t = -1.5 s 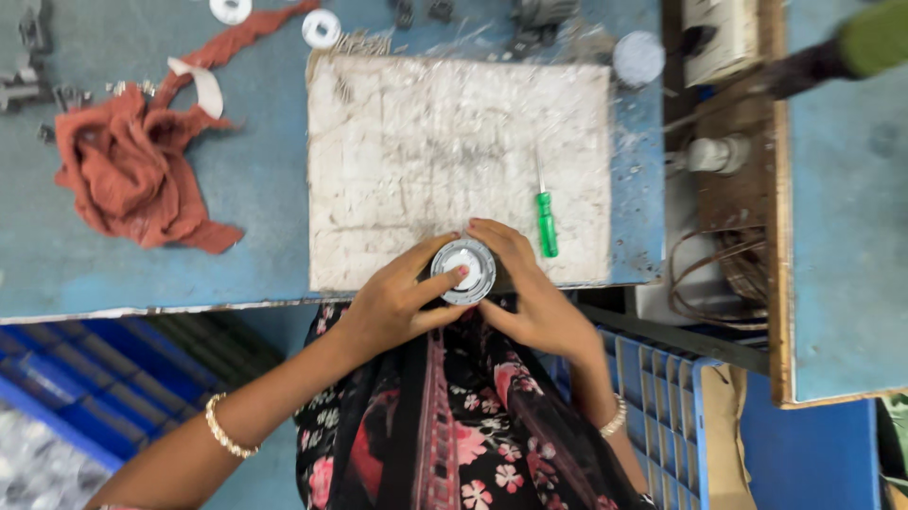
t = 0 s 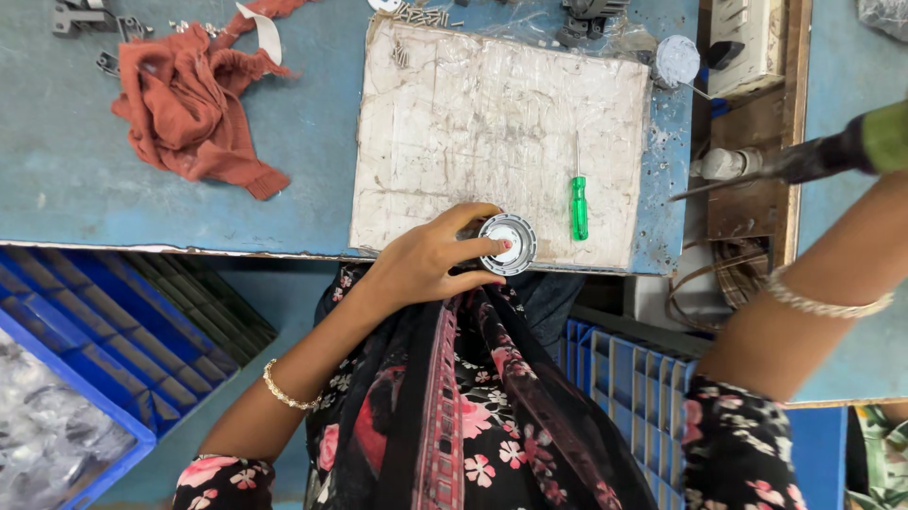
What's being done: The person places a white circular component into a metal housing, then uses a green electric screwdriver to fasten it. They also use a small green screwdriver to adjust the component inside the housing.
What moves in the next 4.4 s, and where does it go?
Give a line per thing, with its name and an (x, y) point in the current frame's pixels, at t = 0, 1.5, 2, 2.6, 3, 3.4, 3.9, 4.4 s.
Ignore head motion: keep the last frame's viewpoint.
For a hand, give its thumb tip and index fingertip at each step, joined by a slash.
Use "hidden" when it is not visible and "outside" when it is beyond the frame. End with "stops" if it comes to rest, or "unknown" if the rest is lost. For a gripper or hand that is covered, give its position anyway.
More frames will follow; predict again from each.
green electric screwdriver: (863, 146) (684, 232) (689, 219) (685, 206) (733, 177) (687, 133) (692, 149) (739, 189)
right hand: (902, 148)/(892, 154) (899, 282)/(779, 194) outside/(779, 165) (889, 267)/(752, 161) (846, 160)/(796, 132) (884, 123)/(731, 59) outside/(779, 98) outside/(841, 177)

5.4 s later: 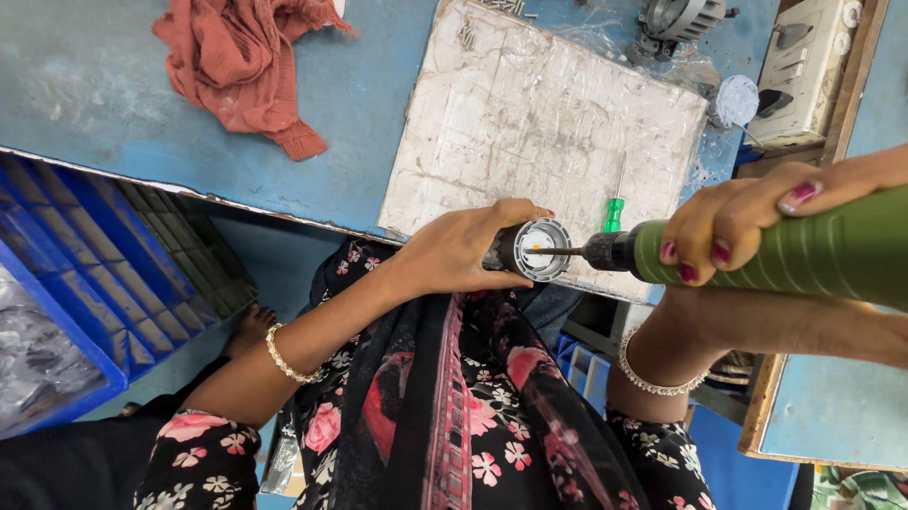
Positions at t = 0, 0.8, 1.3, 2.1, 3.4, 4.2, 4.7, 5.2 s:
round metal housing with white disc: (536, 249) (537, 252) (543, 249) (548, 249) (551, 258) stops
green electric screwdriver: (738, 251) (785, 274) (822, 257) (893, 261) outside outside outside outside
left hand: (528, 284)/(539, 211) (526, 286)/(534, 219) (527, 288)/(539, 242) (535, 277)/(549, 239) (537, 248)/(552, 233) (543, 243)/(554, 233) (538, 247)/(553, 228) (535, 253)/(550, 234)
right hand: (907, 310)/(787, 211) outside/(851, 193) outside/(879, 249) outside/(891, 238) outside/(901, 213) outside outside unknown

